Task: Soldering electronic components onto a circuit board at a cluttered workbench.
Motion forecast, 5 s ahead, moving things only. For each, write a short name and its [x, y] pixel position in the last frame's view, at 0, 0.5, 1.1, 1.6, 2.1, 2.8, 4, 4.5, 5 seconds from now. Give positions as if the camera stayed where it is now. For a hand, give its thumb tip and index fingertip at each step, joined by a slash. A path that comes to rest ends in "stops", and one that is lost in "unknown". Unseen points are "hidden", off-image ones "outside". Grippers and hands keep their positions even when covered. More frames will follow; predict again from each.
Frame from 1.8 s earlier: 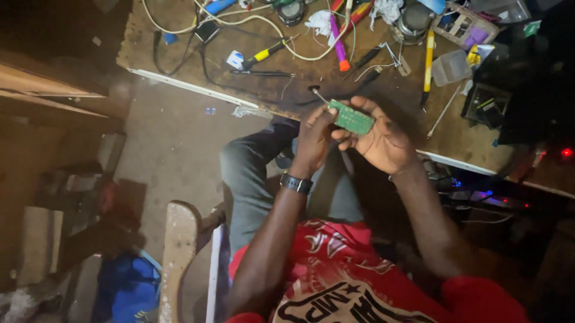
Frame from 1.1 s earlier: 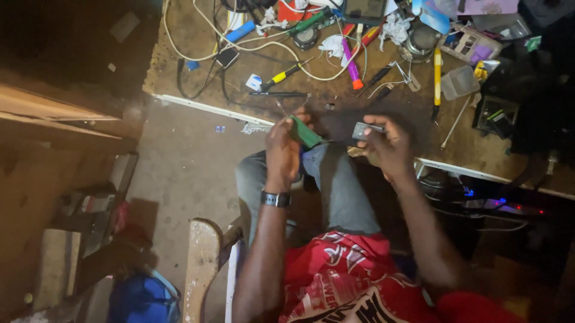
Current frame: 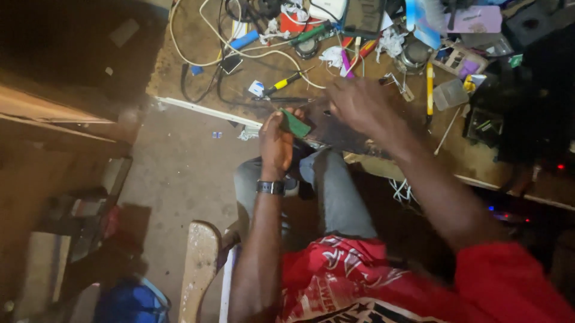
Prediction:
green circuit board: [295, 124] [294, 124] [295, 117] [292, 125] [355, 125] [357, 125] [358, 133] stops
gray phone battery: hidden hidden [323, 111] [283, 104] stops
black cable: [279, 101] [249, 82] [283, 75] stops
left hand: [280, 114]/[285, 113] [279, 116]/[288, 114] [279, 105]/[283, 105] [274, 116]/[280, 114] [344, 126]/[345, 125] [342, 135]/[343, 130] [328, 147]/[330, 145] [345, 156]/[346, 151] [337, 155]/[337, 143]
right hand: [331, 106]/[331, 101] [277, 40]/[272, 24] [319, 110]/[316, 101] [309, 107]/[303, 87] [373, 136]/[375, 117] [378, 124]/[379, 119] [434, 145]/[427, 142] outside outside

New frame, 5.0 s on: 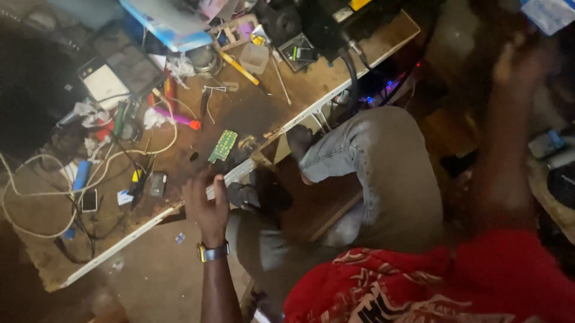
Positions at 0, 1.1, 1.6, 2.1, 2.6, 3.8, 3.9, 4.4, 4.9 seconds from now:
black soldering iron: hidden [276, 151] [272, 151] [271, 155] [272, 158] [271, 161] [271, 158] [265, 160] [262, 161]
left hand: [218, 177]/[212, 169] [207, 173]/[206, 168] [207, 169]/[206, 167] [216, 174]/[213, 167] stops
right hand: [546, 29]/[544, 24] [270, 154]/[276, 141] [267, 159]/[268, 147] [265, 164]/[267, 151] [267, 167]/[268, 155] [268, 167]/[266, 155] [270, 166]/[268, 154] [262, 167]/[261, 155] [260, 166]/[258, 157]

